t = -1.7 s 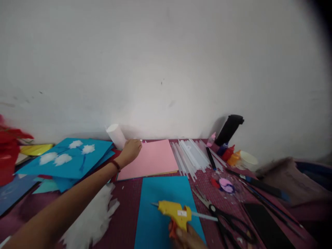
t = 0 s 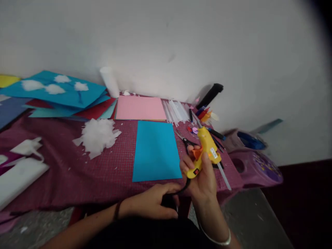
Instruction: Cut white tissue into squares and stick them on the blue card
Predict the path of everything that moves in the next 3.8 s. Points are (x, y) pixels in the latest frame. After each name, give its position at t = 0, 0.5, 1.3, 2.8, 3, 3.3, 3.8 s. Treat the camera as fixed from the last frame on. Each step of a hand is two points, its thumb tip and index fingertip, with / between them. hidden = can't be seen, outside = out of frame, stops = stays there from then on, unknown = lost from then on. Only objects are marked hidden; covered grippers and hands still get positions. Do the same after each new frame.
yellow hot glue gun: (206, 149) (198, 141) (174, 153) hidden hidden hidden (176, 153)
left hand: (174, 217)/(181, 194) (53, 195)/(62, 180) (140, 175)/(147, 165) (43, 170)/(36, 161) (41, 170)/(38, 170) (25, 152)/(26, 155) (104, 116)/(102, 120)
right hand: (205, 152)/(197, 149) (188, 146)/(185, 143) (169, 155)/(165, 158) unknown

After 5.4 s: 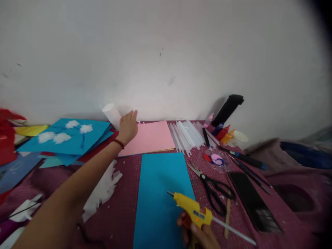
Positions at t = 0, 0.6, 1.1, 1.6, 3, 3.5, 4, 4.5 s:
yellow hot glue gun: hidden (208, 216) (172, 180) (165, 181) (167, 183) stops
left hand: (139, 125)/(138, 115) outside/(174, 246) (168, 248)/(169, 241) (153, 219)/(156, 216) (153, 224)/(154, 223) (153, 220)/(156, 220) (154, 220)/(156, 220) (155, 224)/(155, 224)

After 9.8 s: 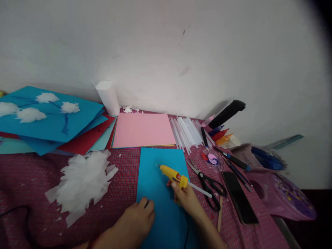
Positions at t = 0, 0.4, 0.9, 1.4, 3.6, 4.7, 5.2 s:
yellow hot glue gun: (174, 177) (176, 176) (175, 176) (174, 172) hidden outside outside

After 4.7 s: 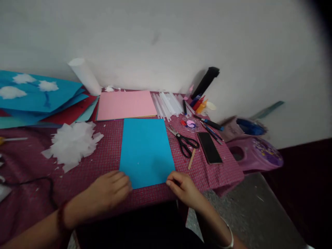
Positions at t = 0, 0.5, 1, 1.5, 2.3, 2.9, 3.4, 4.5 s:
pointed wooden stick: (191, 159) (191, 159) (194, 156) (214, 178) (159, 131) (157, 132) (156, 133) (152, 116)
small white tissue square: hidden hidden hidden hidden hidden hidden (84, 123) (136, 125)
left hand: (123, 193)/(126, 195) (148, 185)/(152, 185) (150, 186)/(155, 183) (144, 180)/(147, 177) (94, 173)/(101, 175) (71, 130)/(69, 132) (84, 126)/(78, 127) (134, 127)/(136, 129)
right hand: (167, 183)/(167, 189) (189, 160)/(193, 159) (192, 166)/(194, 152) (216, 185)/(211, 179) (161, 127)/(159, 129) (159, 129)/(156, 131) (159, 129)/(156, 131) (154, 113)/(153, 115)

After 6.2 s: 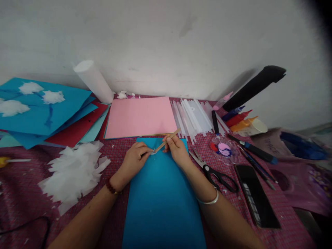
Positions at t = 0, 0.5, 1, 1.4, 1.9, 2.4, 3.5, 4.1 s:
left hand: (150, 152)/(154, 153) (149, 152)/(153, 153) (150, 151)/(153, 151) (144, 153)/(157, 150) (145, 153)/(154, 153) (145, 151)/(154, 148) (93, 164)/(92, 165) (104, 166)/(105, 167)

